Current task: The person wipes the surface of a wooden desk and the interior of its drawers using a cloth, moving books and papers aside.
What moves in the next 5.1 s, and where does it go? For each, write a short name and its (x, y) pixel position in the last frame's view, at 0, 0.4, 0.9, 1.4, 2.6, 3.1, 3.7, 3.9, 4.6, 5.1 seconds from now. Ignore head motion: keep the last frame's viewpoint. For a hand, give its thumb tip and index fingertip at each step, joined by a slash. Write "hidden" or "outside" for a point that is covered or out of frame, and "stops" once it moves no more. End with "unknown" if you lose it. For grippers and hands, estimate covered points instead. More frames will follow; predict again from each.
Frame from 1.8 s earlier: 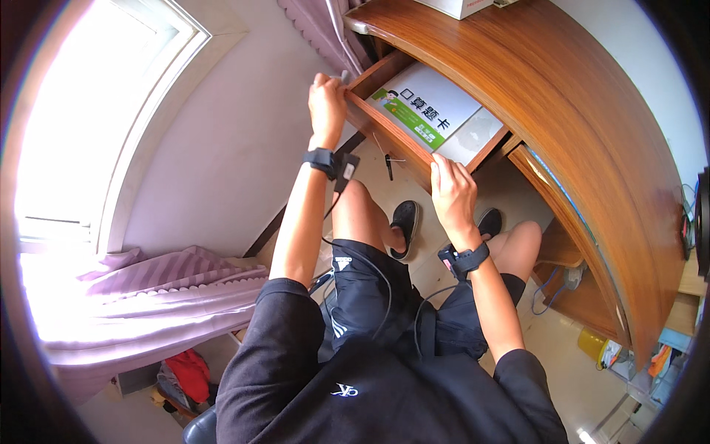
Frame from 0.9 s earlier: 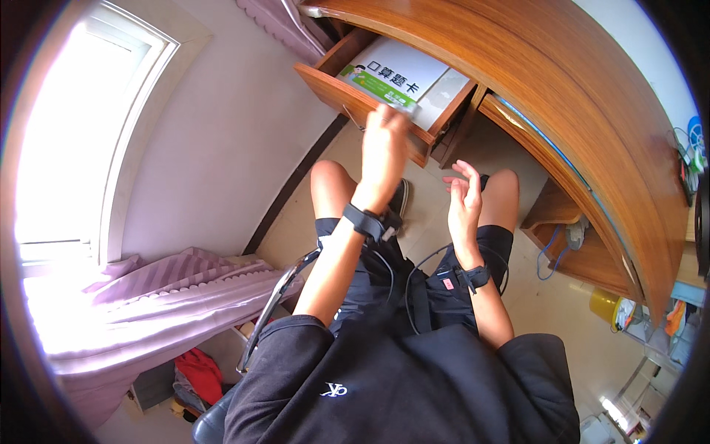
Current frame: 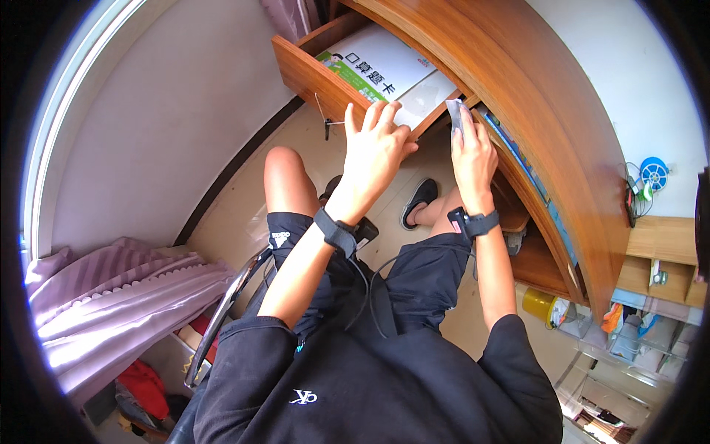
grey cleaning cloth: (455, 112) (449, 99) (441, 116) (417, 140) (339, 47) (299, 82) (307, 77) (345, 42) (309, 76) (336, 80)
wooden drawer with workbook: (366, 80) (352, 91) (358, 91) (372, 88) (338, 71) (326, 56) (333, 58) (333, 61) (338, 62) (341, 72)
left hand: (413, 146)/(402, 137) (394, 173)/(390, 155) (393, 173)/(392, 153) (386, 167)/(386, 151) (291, 94)/(277, 97) (301, 95)/(280, 92) (310, 94)/(283, 91) (310, 95)/(283, 92) (306, 96)/(283, 95) (293, 96)/(275, 101)
right hand: (459, 133)/(465, 113) (449, 113)/(457, 100) (444, 125)/(442, 109) (427, 154)/(418, 129) (350, 45)/(344, 31) (313, 74)/(300, 60) (320, 67)/(301, 54) (346, 33)/(348, 33) (314, 56)/(309, 63) (351, 71)/(340, 65)

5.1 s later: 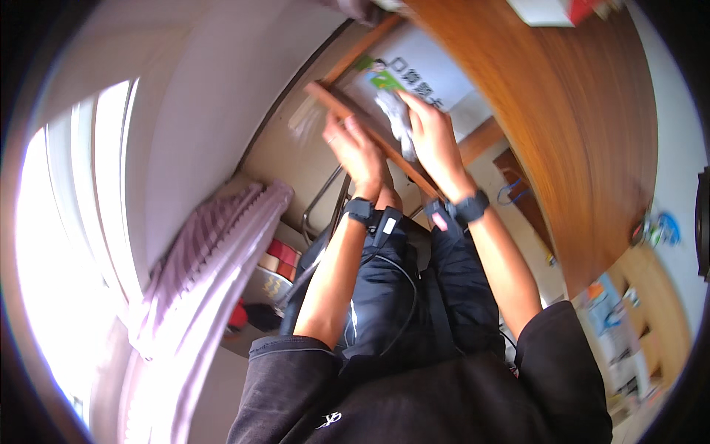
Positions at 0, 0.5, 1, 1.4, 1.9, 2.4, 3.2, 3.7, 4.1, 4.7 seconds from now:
grey cleaning cloth: (396, 120) (433, 179) (438, 174) (458, 152) (450, 163) (443, 184) (409, 165) (331, 81) (410, 129) (416, 117)
wooden drawer with workbook: (402, 109) (390, 117) (383, 120) (392, 121) (395, 119) (409, 116) (405, 117) (415, 94) (421, 87) (425, 80)
left hand: (352, 120)/(331, 113) (361, 129)/(336, 122) (355, 124)/(333, 124) (359, 129)/(336, 123) (362, 126)/(341, 119) (379, 117)/(341, 114) (400, 162)/(392, 154) (343, 86)/(329, 84) (412, 136)/(401, 126) (413, 124)/(402, 116)
right hand: (412, 111)/(400, 95) (442, 180)/(447, 174) (442, 172)/(445, 166) (470, 145)/(465, 145) (465, 147)/(463, 152) (451, 176)/(450, 179) (441, 179)/(431, 165) (437, 158)/(438, 145) (451, 153)/(455, 139) (456, 149)/(460, 133)

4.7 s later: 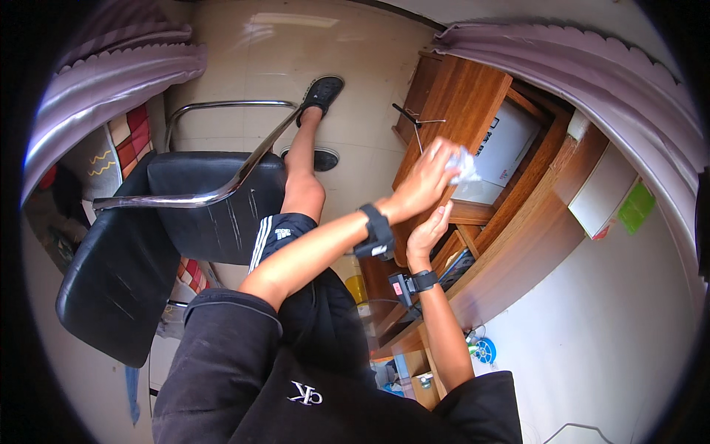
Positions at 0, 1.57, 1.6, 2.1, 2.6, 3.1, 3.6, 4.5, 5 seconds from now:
grey cleaning cloth: (463, 166) (507, 78) (504, 73) (507, 79) (473, 108) (424, 120) (416, 154) (446, 195) (493, 200)
wooden drawer with workbook: (479, 147) (488, 149) (487, 149) (487, 150) (483, 148) (480, 144) (477, 148) (479, 149) (499, 164)
left hand: (452, 166)/(453, 152) (500, 81)/(496, 67) (498, 77)/(495, 65) (494, 75)/(494, 67) (467, 115)/(462, 109) (425, 126)/(420, 124) (417, 160)/(413, 157) (446, 203)/(443, 194) (492, 209)/(492, 201)
right hand: (440, 206)/(443, 195) (440, 213)/(446, 204) (440, 213)/(447, 204) (440, 215)/(445, 206) (443, 214)/(448, 205) (445, 212)/(450, 202) (447, 211)/(450, 200) (457, 227)/(462, 213) (446, 263)/(439, 261)

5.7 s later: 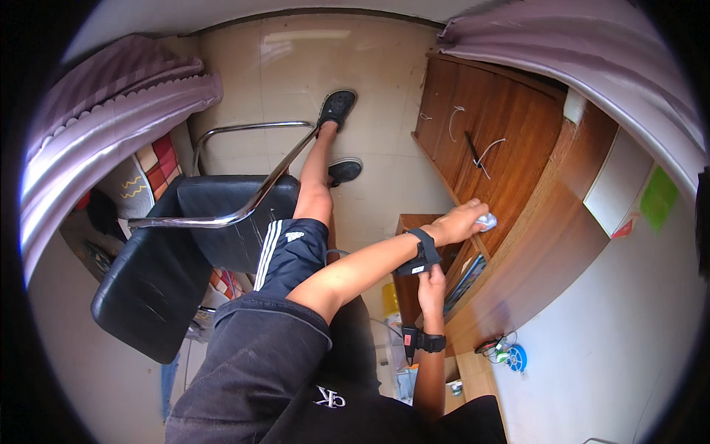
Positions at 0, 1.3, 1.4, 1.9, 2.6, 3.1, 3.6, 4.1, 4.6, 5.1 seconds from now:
grey cleaning cloth: (486, 222) (405, 190) (400, 189) (363, 185) (362, 176) (352, 171) (346, 136) (379, 128) (401, 122) (414, 73)
wooden drawer with red marker: (466, 128) (466, 128) (466, 128) (466, 128) (466, 128) (467, 125) (467, 128) (462, 132) (445, 127) (441, 129)
left hand: (484, 224)/(484, 215) (410, 179)/(404, 180) (404, 178)/(400, 178) (360, 171)/(360, 170) (360, 162)/(361, 162) (350, 156)/(351, 156) (347, 121)/(346, 121) (384, 112)/(382, 114) (404, 100)/(404, 103) (422, 63)/(420, 62)
right hand: (424, 265)/(424, 257) (419, 235)/(413, 228) (413, 230)/(409, 222) (438, 122)/(443, 120) (458, 120)/(467, 113) (457, 123)/(459, 128) (451, 129)/(450, 135) (448, 140)/(445, 141) (404, 127)/(397, 127) (401, 148)/(399, 135)

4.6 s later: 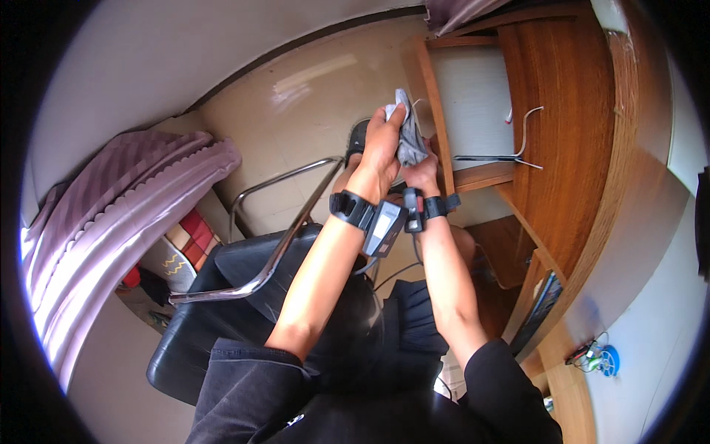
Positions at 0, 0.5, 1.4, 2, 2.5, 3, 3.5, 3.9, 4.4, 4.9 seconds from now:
grey cleaning cloth: (406, 131) (396, 66) (427, 10) (387, 41) (411, 85) (417, 114) (420, 130) (424, 135) (416, 80) (413, 69)
wooden drawer with red marker: (464, 117) (455, 120) (451, 123) (435, 124) (446, 129) (461, 136) (464, 132) (470, 131) (449, 115) (445, 105)
left hand: (396, 103)/(401, 106) (397, 51)/(397, 51) (426, 20)/(420, 3) (391, 54)/(383, 42) (416, 92)/(410, 84) (424, 115)/(417, 113) (421, 135)/(415, 134) (422, 135)/(414, 132) (421, 84)/(416, 78) (417, 69)/(411, 61)
right hand: (422, 134)/(414, 136) (423, 161)/(416, 146) (460, 197)/(464, 190) (433, 199)/(436, 199) (433, 189)/(434, 189) (428, 190)/(435, 183) (420, 197)/(433, 178) (434, 170)/(436, 170) (465, 155)/(462, 160) (474, 159)/(471, 161)

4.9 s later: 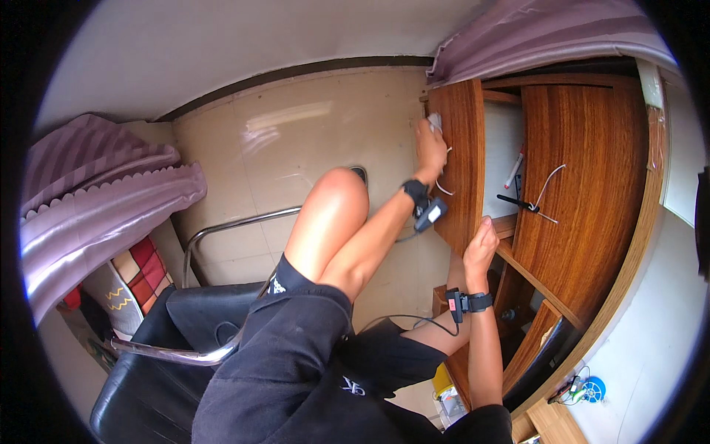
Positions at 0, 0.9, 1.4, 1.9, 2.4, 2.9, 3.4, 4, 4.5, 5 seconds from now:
grey cleaning cloth: (435, 122) (456, 151) (453, 173) (485, 188) (492, 198) (453, 278) (455, 229) (453, 228) (451, 259) (483, 247)
wooden drawer with red marker: (475, 164) (481, 170) (488, 174) (491, 176) (494, 191) (504, 203) (505, 199) (490, 177) (473, 159) (482, 158)
left hand: (440, 123)/(435, 115) (456, 156)/(454, 147) (455, 180)/(453, 175) (481, 196)/(479, 189) (480, 204)/(490, 201) (466, 272)/(467, 261) (477, 221)/(488, 218) (485, 205)/(491, 192) (448, 159)/(445, 157) (486, 157)/(467, 128)
right hand: (489, 221)/(480, 223) (490, 220)/(481, 225) (494, 219)/(484, 226) (494, 218)/(482, 225) (487, 269)/(477, 248) (444, 273)/(450, 267) (452, 231)/(457, 229) (455, 230)/(455, 227) (452, 259)/(447, 247) (489, 250)/(490, 235)

